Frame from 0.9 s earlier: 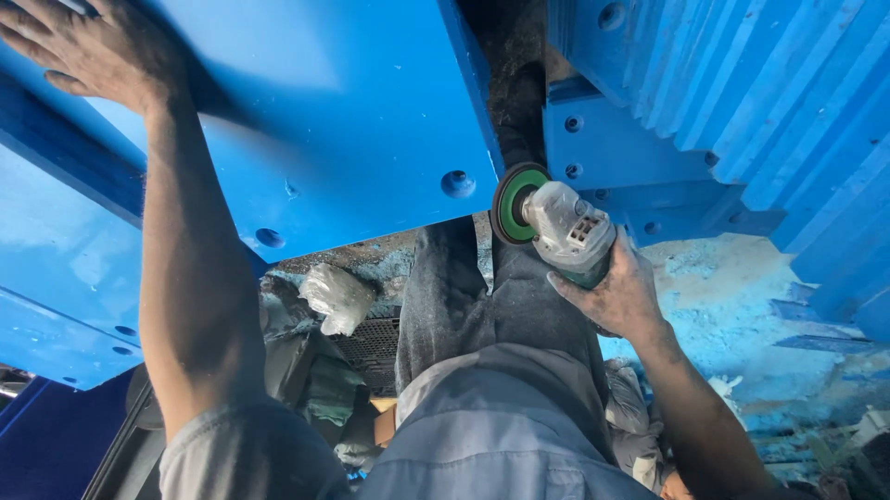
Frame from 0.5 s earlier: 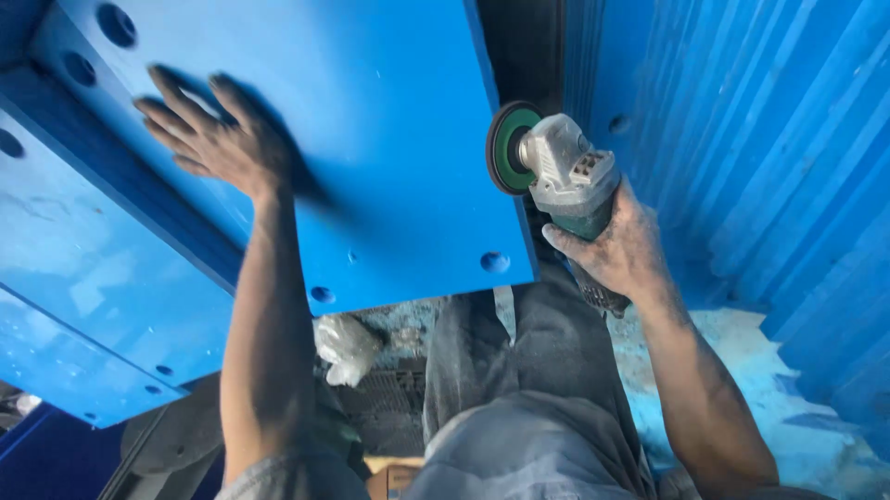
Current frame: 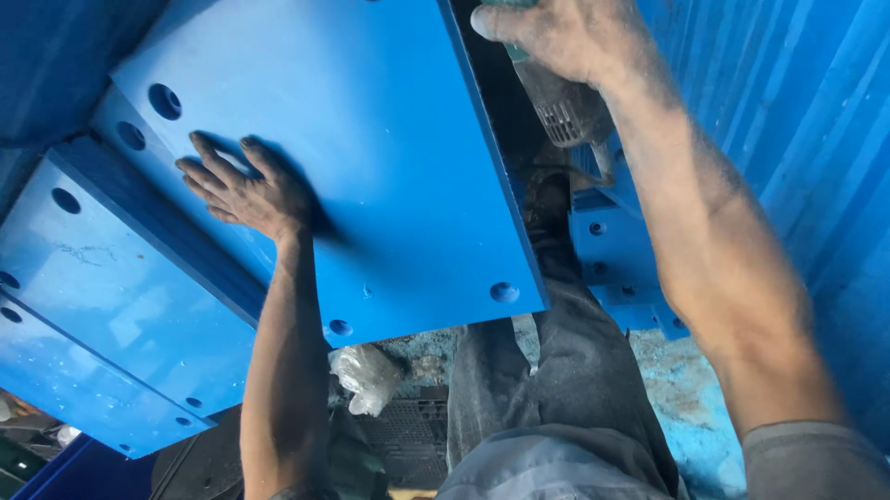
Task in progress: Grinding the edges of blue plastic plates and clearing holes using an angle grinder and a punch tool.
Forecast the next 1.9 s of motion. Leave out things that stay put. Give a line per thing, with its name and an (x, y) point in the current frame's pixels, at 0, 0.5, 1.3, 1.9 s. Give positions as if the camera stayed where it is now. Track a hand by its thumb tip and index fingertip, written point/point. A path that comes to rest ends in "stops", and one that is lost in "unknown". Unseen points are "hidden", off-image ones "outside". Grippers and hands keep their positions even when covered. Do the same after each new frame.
angle grinder with green disc: (540, 62) (621, 334) (640, 348) (571, 88)
left hand: (248, 142)/(193, 136) (225, 126)/(173, 115) (288, 135)/(229, 114) (362, 172)/(300, 149)
right hand: (481, 36)/outside (609, 379)/(638, 317) (640, 384)/(625, 330) (555, 127)/(545, 85)

